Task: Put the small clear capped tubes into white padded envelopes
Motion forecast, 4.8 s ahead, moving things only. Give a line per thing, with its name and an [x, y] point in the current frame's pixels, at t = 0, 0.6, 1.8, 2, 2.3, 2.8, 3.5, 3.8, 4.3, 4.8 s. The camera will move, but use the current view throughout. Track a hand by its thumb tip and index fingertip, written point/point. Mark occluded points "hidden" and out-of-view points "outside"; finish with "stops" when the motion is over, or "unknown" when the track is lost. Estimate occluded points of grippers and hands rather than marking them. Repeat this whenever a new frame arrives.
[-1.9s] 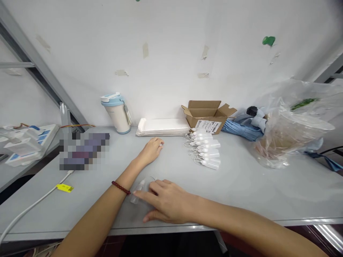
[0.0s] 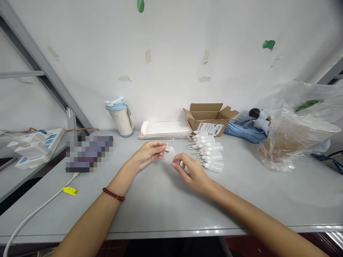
small clear capped tube: [177, 160] [171, 152] [177, 155] [176, 154] [176, 153] [177, 153] [179, 152] [179, 153] [179, 153] [202, 134]
left hand: [167, 148]/[168, 147] [166, 148]/[168, 144] [173, 152]/[172, 148] [172, 149]/[173, 149] [175, 150]/[171, 159] [175, 148]/[172, 160] [175, 146]/[175, 161] [177, 150]/[174, 162] [176, 148]/[174, 163] [174, 147]/[173, 159]
right hand: [175, 165]/[173, 165] [178, 157]/[178, 159] [180, 151]/[181, 155] [180, 149]/[180, 156] [181, 148]/[181, 157] [181, 153]/[179, 153] [185, 149]/[181, 153] [184, 150]/[180, 156] [183, 151]/[177, 154] [203, 134]/[199, 132]

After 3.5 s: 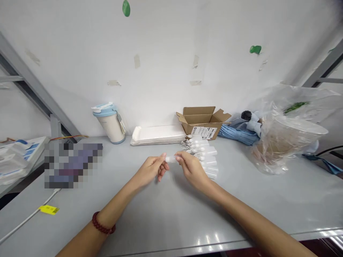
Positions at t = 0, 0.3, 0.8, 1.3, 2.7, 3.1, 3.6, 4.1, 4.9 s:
small clear capped tube: [171, 159] [172, 160] [171, 160] [196, 139] hidden [178, 151] [175, 153] [175, 152] [175, 156]
left hand: [168, 153]/[168, 169] [169, 157]/[167, 170] [169, 156]/[167, 171] [166, 153]/[166, 166] [168, 156]/[168, 165] [165, 154]/[167, 152] [164, 153]/[164, 157] [164, 154]/[165, 157] [167, 158]/[166, 161]
right hand: [178, 156]/[174, 160] [177, 157]/[173, 164] [175, 158]/[170, 161] [196, 139]/[193, 137] [191, 145]/[184, 144] [185, 148]/[181, 148] [182, 150]/[179, 149] [182, 150]/[179, 150] [182, 154]/[178, 153]

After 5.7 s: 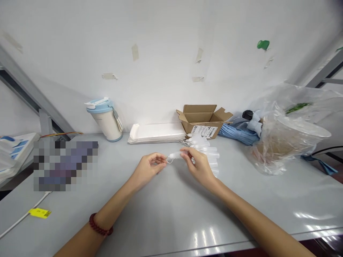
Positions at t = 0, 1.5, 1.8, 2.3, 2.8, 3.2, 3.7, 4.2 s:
small clear capped tube: [175, 156] [176, 157] [175, 160] [175, 160] [160, 148] [152, 151] [152, 148] [148, 148]
small clear capped tube: hidden hidden hidden hidden hidden hidden [204, 140] [179, 151]
left hand: [169, 163]/[168, 161] [166, 160]/[168, 164] [166, 163]/[166, 167] [166, 162]/[166, 166] [153, 150]/[151, 155] [143, 147]/[143, 151] [147, 151]/[150, 149] [139, 149]/[143, 144]
right hand: [183, 154]/[179, 152] [182, 154]/[178, 156] [181, 157]/[177, 159] [180, 158]/[176, 159] [198, 141]/[195, 141] [204, 144]/[203, 142] [207, 141]/[206, 140] [185, 150]/[184, 151]

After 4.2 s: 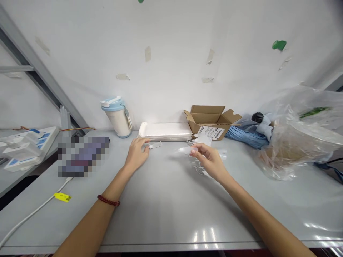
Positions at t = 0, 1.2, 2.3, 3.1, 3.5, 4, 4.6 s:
small clear capped tube: [185, 151] [183, 156] [182, 158] [183, 158] [177, 152] [155, 148] [155, 146]
left hand: [147, 146]/[151, 142] [175, 157]/[175, 160] [175, 158]/[174, 162] [176, 157]/[173, 164] [165, 152]/[166, 154] [148, 146]/[149, 142] [154, 150]/[152, 147]
right hand: [191, 150]/[190, 151] [190, 150]/[191, 160] [188, 154]/[187, 161] [188, 152]/[192, 162] [188, 156]/[187, 148] [207, 148]/[205, 145] [213, 156]/[212, 155]

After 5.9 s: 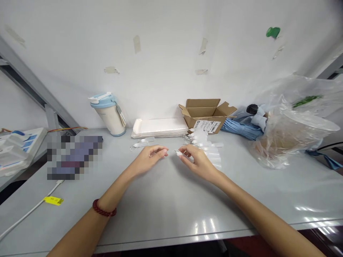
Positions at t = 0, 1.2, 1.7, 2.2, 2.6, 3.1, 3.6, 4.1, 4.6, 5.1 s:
small clear capped tube: [183, 153] [180, 159] [179, 160] [178, 160] [183, 154] [180, 159] [179, 159] [157, 151] [150, 150] [143, 148]
left hand: [167, 151]/[169, 154] [171, 156]/[170, 160] [171, 160]/[170, 165] [173, 162]/[172, 167] [178, 164]/[178, 162] [174, 160]/[173, 166] [173, 160]/[173, 166] [151, 151]/[148, 156] unknown
right hand: [181, 156]/[179, 154] [179, 160]/[177, 155] [180, 161]/[179, 160] [180, 162]/[182, 163] [185, 155]/[187, 156] [180, 160]/[184, 162] [178, 161]/[180, 162] [187, 150]/[185, 151] [207, 136]/[202, 130] [206, 137]/[201, 134]

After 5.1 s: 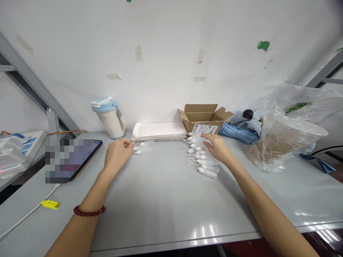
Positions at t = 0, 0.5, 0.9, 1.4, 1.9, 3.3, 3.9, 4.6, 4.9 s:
small clear capped tube: [200, 138] [196, 138] [181, 148] [178, 151] [177, 152] [174, 158] stops
left hand: [133, 144]/[132, 147] [157, 151]/[156, 153] [163, 148]/[165, 151] [165, 154]/[166, 153] [166, 153]/[166, 154] [168, 159]/[166, 162] [166, 155]/[166, 161] [166, 157]/[163, 164] [167, 158]/[164, 165]
right hand: [204, 141]/[200, 138] [201, 140]/[197, 136] [190, 148]/[185, 145] [186, 152]/[182, 148] [186, 152]/[181, 148] [184, 157]/[177, 156] stops

